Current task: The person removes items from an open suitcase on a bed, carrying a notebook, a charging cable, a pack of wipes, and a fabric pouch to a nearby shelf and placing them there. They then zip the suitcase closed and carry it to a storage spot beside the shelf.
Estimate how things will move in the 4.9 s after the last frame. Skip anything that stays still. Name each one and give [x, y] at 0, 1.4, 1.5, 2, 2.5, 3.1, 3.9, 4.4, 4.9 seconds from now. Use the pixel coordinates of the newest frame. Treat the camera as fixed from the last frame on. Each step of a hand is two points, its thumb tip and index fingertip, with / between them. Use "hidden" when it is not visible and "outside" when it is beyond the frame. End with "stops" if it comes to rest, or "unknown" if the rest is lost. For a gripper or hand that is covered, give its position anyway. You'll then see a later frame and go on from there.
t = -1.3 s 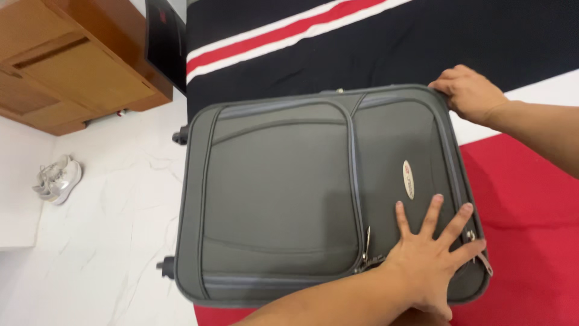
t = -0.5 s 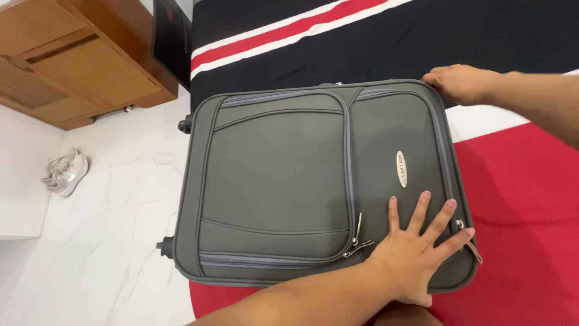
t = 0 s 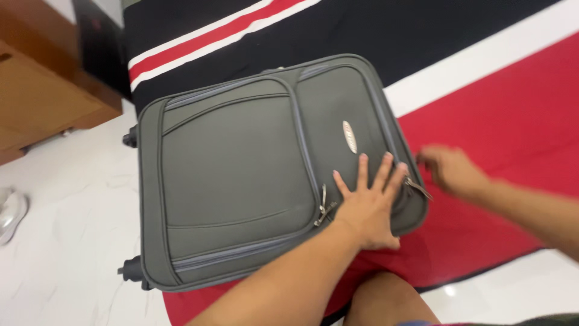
gray wheeled suitcase: [276, 172] [265, 175] [271, 170] [275, 176] [272, 200] [277, 200] [300, 211] [291, 151] [270, 173]
left hand: [395, 249]/[402, 165] [366, 274]/[385, 225] [364, 274]/[361, 245] [397, 261]/[401, 262] [396, 277]/[395, 277] [379, 292]/[374, 286] [205, 256]/[205, 254] [169, 146]/[172, 137] [151, 112]/[165, 97]
right hand: [437, 171]/[423, 165] [402, 252]/[406, 254] [402, 249]/[408, 253] [407, 277]/[403, 279] [392, 255]/[392, 257] [391, 236]/[398, 240] [292, 251]/[281, 209] [199, 68]/[217, 52] [169, 102]/[182, 103]

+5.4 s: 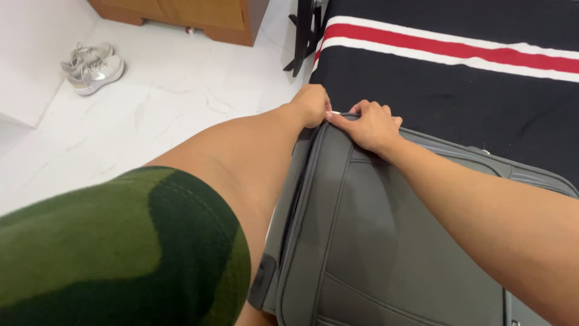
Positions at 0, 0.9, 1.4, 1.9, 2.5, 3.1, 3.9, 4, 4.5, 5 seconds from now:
gray wheeled suitcase: [443, 254] [449, 257] [448, 252] [439, 254] [439, 250] [452, 265] [439, 243] [433, 238] [420, 224] [420, 228]
left hand: [324, 118]/[326, 113] [338, 111]/[333, 111] [334, 119]/[326, 119] [342, 111]/[340, 113] [331, 113]/[323, 113] [325, 107]/[319, 99] [333, 278]/[290, 229] [325, 284]/[269, 247] [308, 270]/[257, 289] [307, 272]/[256, 285]
right hand: [329, 120]/[354, 118] [349, 106]/[353, 120] [348, 97]/[357, 118] [348, 101]/[354, 118] [352, 105]/[358, 115] [327, 119]/[347, 117] [357, 112]/[356, 115] [355, 109]/[358, 109] [335, 109]/[342, 104] [328, 110]/[324, 106]

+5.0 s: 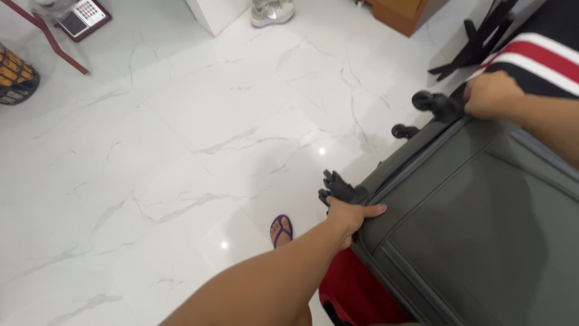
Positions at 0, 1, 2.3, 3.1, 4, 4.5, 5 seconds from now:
gray wheeled suitcase: [511, 254] [499, 251] outside outside outside outside outside
left hand: [386, 207]/[328, 201] [379, 218]/[337, 200] [352, 230]/[359, 225] [375, 288]/[368, 280] outside outside outside
right hand: [477, 110]/[474, 106] [369, 171]/[377, 171] outside outside outside outside outside

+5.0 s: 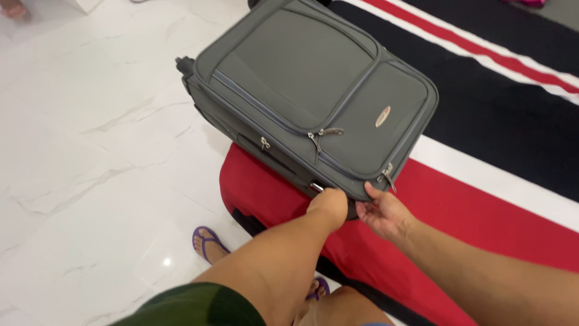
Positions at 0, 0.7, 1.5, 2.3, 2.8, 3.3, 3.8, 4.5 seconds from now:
gray wheeled suitcase: [312, 100] [311, 94] [310, 105] [319, 102] [333, 117] [328, 254] outside outside
left hand: [338, 208]/[338, 205] [342, 201]/[341, 208] [229, 169]/[232, 178] [231, 76]/[212, 71] [244, 75]/[228, 75] [343, 154]/[329, 155] outside outside
right hand: [367, 183]/[362, 190] [373, 192]/[388, 183] [388, 189]/[387, 196] [345, 223]/[350, 229] [333, 252]/[336, 254] outside outside outside

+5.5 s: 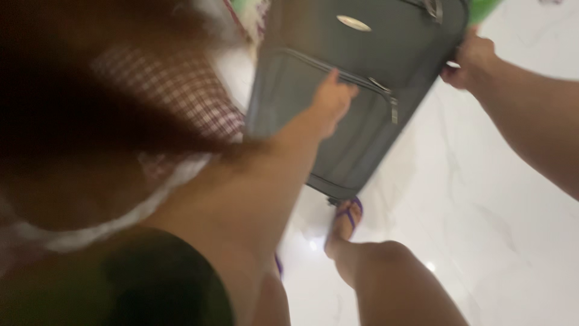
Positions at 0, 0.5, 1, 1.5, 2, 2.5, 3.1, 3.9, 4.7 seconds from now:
gray wheeled suitcase: [353, 91] [369, 91] [364, 60] [355, 44] [350, 70] [355, 50] [368, 50] [365, 56] [384, 18]
left hand: [357, 81]/[337, 63] [345, 70]/[350, 35] [315, 87]/[311, 59] [314, 66]/[306, 41] [312, 33]/[299, 28] [323, 1]/[307, 2] [303, 7]/[291, 7] [313, 27]/[278, 50] outside/[282, 22]
right hand: [470, 28]/[457, 37] [427, 0]/[423, 5] [441, 18]/[444, 18] [425, 8]/outside [417, 21]/[419, 13] [351, 13]/[360, 23] [439, 18]/[430, 37] [423, 55]/[424, 59] [451, 16]/[444, 17]

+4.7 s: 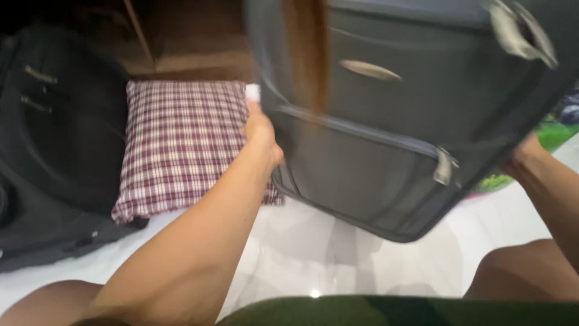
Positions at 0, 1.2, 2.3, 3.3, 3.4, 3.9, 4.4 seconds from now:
gray wheeled suitcase: [398, 113] [319, 92] [303, 98] [216, 40] stops
maroon plaid pillow: [188, 147] [148, 129] [81, 37] [29, 30] [23, 25] [94, 34] [118, 72]
left hand: [249, 99]/[259, 119] [167, 159]/[156, 157] outside outside outside [66, 50]/[45, 48] [130, 67]/[97, 77]
right hand: [492, 110]/[476, 107] [313, 27]/[327, 11] [299, 63]/[290, 51] [198, 15]/[191, 9] [202, 21]/[196, 11] [202, 39]/[180, 3] [216, 26]/outside

